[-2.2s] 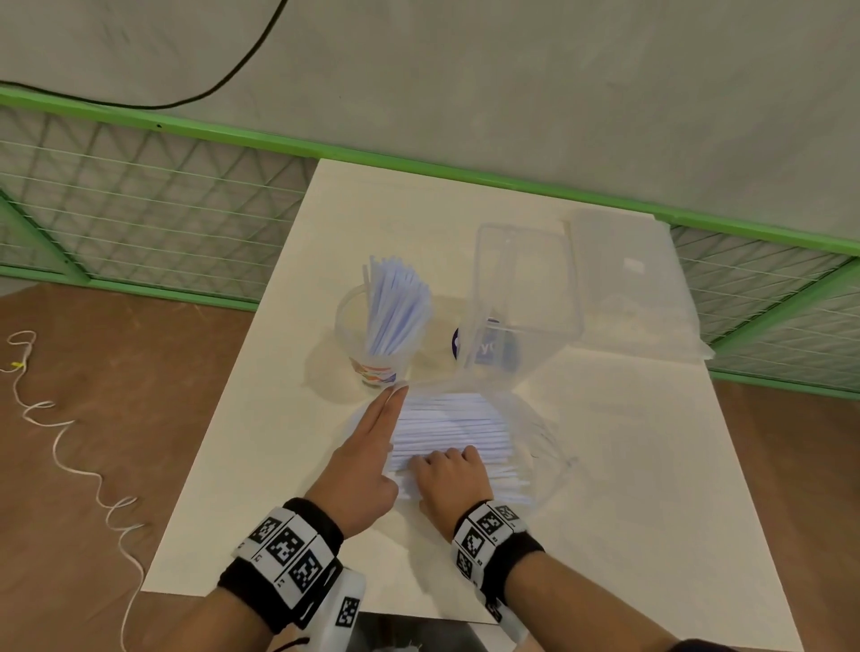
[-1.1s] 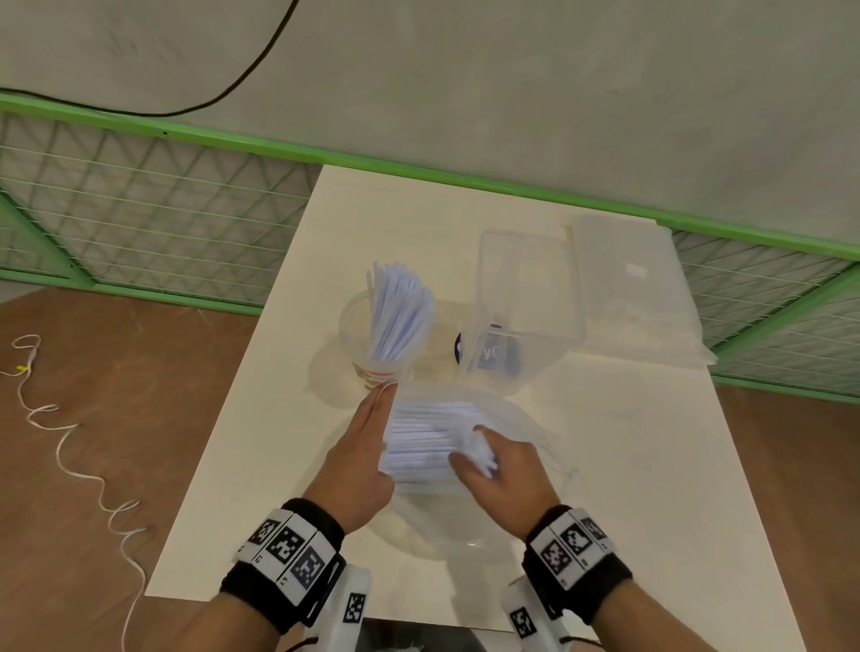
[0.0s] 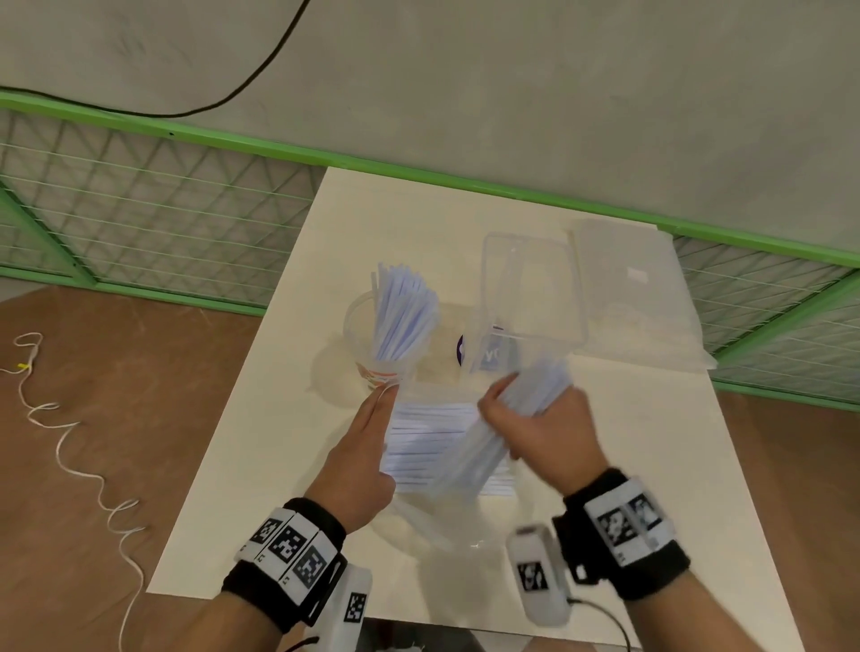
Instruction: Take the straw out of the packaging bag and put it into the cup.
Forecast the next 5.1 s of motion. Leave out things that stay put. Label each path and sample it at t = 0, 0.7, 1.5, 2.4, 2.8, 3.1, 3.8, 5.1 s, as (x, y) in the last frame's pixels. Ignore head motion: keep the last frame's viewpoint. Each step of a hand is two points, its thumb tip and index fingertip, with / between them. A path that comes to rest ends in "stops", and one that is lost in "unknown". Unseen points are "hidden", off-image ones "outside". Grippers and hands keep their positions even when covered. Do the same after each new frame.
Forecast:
left hand: (378, 475)/(398, 382) (374, 479)/(392, 387) (376, 483)/(390, 388) (378, 489)/(397, 389) (373, 493)/(388, 393) stops
right hand: (486, 405)/(491, 413) (392, 264)/(423, 224) (380, 328)/(361, 288) (433, 523)/(425, 500) (431, 510)/(422, 492) (428, 513)/(418, 491) (421, 487)/(412, 476) (418, 483)/(414, 474)

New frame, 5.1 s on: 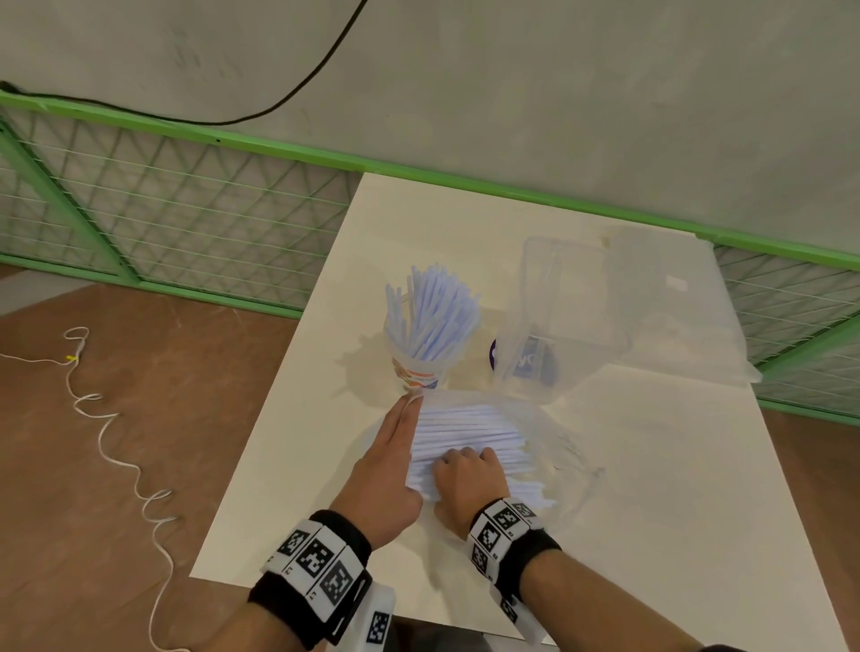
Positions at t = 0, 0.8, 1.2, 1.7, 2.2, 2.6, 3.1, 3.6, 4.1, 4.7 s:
bunch of pale blue wrapped straws: (511, 492) (523, 446) (527, 467) (514, 477) (478, 264) (479, 232) (478, 272) (440, 300) hidden hidden
left hand: (409, 487)/(422, 390) (402, 483)/(419, 386) (401, 483)/(422, 386) (402, 483)/(423, 387) (406, 479)/(419, 385) (404, 481)/(417, 384) (404, 479)/(419, 384) (402, 475)/(418, 381) (401, 472)/(420, 379) (403, 468)/(418, 377)
right hand: (451, 485)/(447, 476) (482, 442)/(486, 448) (504, 461)/(519, 479) (502, 465)/(507, 469) (471, 237)/(473, 245) (479, 195)/(479, 206) (467, 252)/(468, 266) (419, 302)/(431, 265) (443, 274)/(491, 217) (455, 271)/(466, 218)

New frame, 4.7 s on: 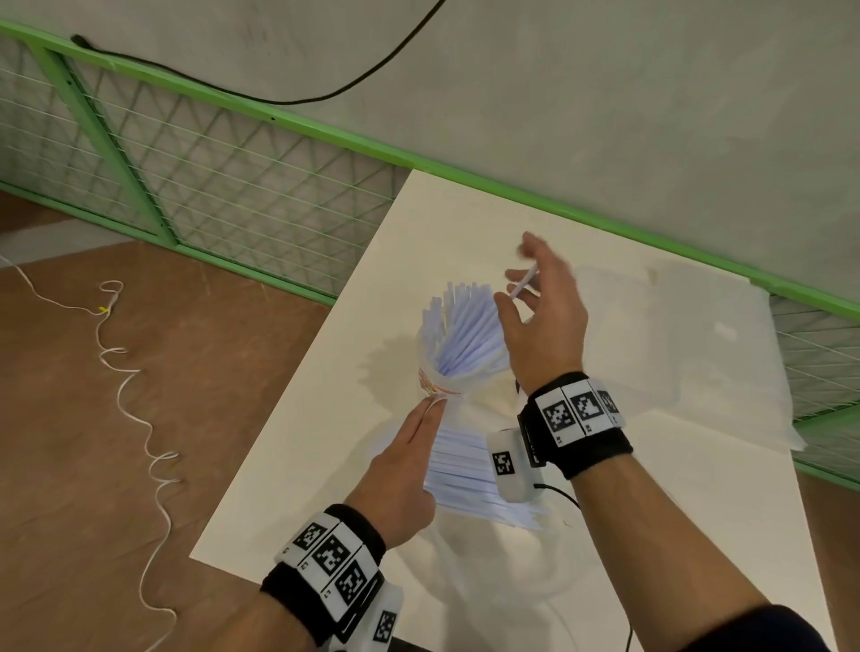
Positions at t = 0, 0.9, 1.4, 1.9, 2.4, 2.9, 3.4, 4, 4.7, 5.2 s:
bunch of pale blue wrapped straws: hidden hidden hidden hidden hidden hidden (534, 528) (536, 499) (549, 503) (539, 377)
left hand: (417, 487)/(445, 395) (425, 484)/(449, 389) (434, 496)/(466, 402) (424, 502)/(462, 407) (427, 505)/(460, 408) (424, 508)/(456, 410) (425, 506)/(454, 407) (420, 498)/(451, 402) stops
right hand: (502, 293)/(522, 240) (445, 351)/(445, 289) (468, 536)/(460, 499) (473, 544)/(466, 528) (467, 507)/(459, 501) (463, 510)/(453, 500) (453, 508)/(457, 498) (498, 481)/(521, 514) (523, 488)/(561, 526) (528, 360)/(534, 364)

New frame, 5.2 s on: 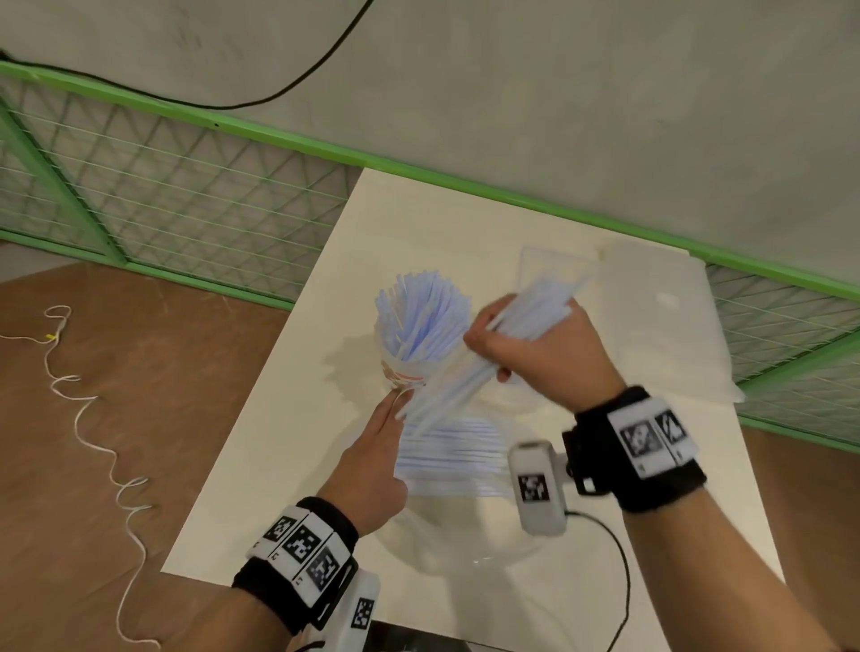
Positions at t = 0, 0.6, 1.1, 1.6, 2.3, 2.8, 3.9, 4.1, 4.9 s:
bunch of pale blue wrapped straws: (486, 350) (443, 291) hidden hidden hidden hidden hidden hidden hidden
left hand: (392, 481)/(418, 388) (389, 477)/(412, 380) (390, 475)/(409, 379) (387, 480)/(410, 384) (380, 477)/(408, 385) (377, 475)/(406, 381) (381, 468)/(405, 377) (383, 463)/(408, 375) (394, 467)/(425, 381)
right hand: (475, 335)/(481, 337) (417, 297)/(426, 262) (401, 330)/(427, 265) (416, 299)/(409, 275) (413, 313)/(403, 285) (359, 329)/(385, 260) (384, 269)/(383, 252) (426, 385)/(401, 392) (445, 511)/(435, 488)

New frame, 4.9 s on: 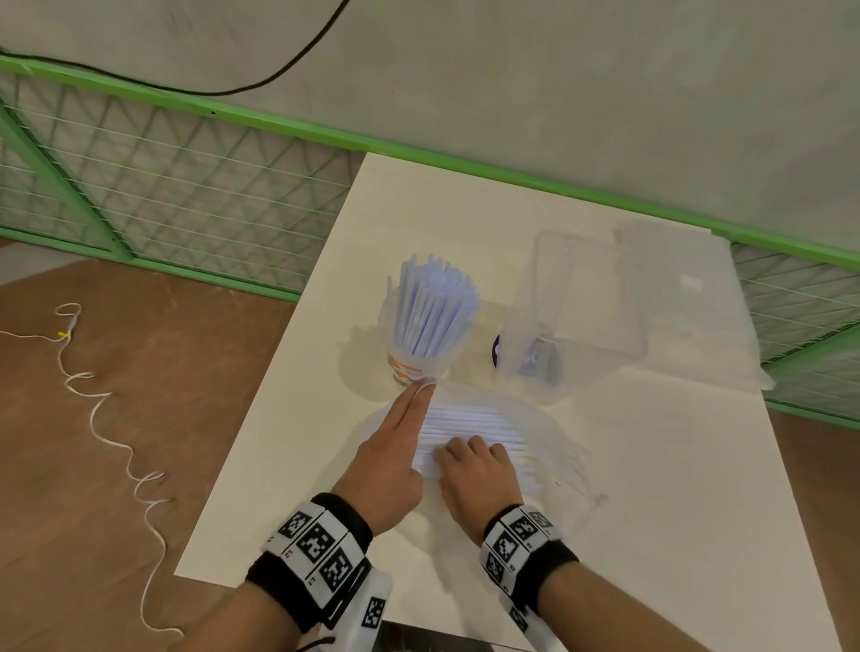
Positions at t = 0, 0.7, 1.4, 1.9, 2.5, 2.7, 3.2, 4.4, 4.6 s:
bunch of pale blue wrapped straws: hidden hidden (507, 489) (488, 484) (529, 452) (508, 448) (536, 466) hidden hidden
left hand: (406, 468)/(437, 378) (404, 479)/(428, 386) (408, 482)/(432, 385) (401, 482)/(429, 386) (398, 468)/(424, 374) (397, 471)/(423, 376) (397, 464)/(421, 374) (394, 464)/(418, 373) (395, 463)/(415, 369)
right hand: (460, 508)/(449, 486) (454, 505)/(444, 480) (449, 474)/(446, 472) (433, 480)/(446, 469) (486, 436)/(494, 451) (472, 449)/(492, 440) (518, 460)/(529, 476) (428, 291)/(466, 221) (403, 337)/(420, 269)

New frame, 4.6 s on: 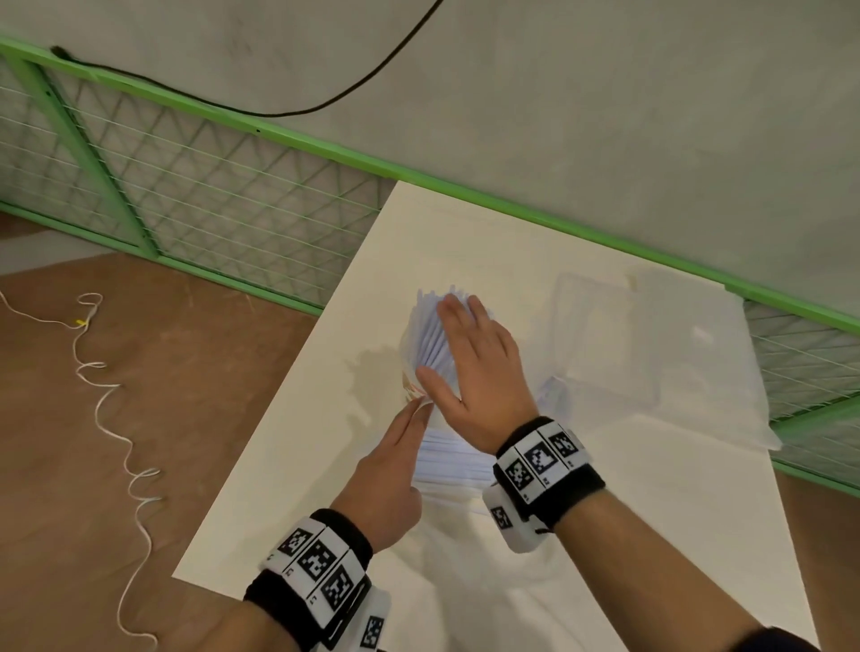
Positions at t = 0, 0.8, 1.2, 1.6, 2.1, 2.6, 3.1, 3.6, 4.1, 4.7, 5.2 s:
bunch of pale blue wrapped straws: hidden hidden hidden hidden hidden (464, 499) (555, 475) (556, 494) (528, 506) (558, 320) (476, 345)
left hand: (404, 486)/(433, 395) (419, 494)/(452, 404) (422, 501)/(457, 410) (422, 503)/(455, 411) (418, 505)/(455, 414) (415, 496)/(446, 407) (417, 485)/(447, 399) (418, 512)/(454, 400) (421, 501)/(455, 401) (411, 502)/(442, 404) (411, 505)/(442, 405)
right hand: (426, 365)/(448, 301) (466, 520)/(444, 482) (466, 542)/(459, 523) (464, 520)/(459, 519) (457, 506)/(454, 502) (455, 506)/(467, 483) (512, 464)/(522, 485) (529, 468)/(532, 484) (515, 500)/(525, 518) (542, 301)/(542, 295) (455, 329)/(480, 253)

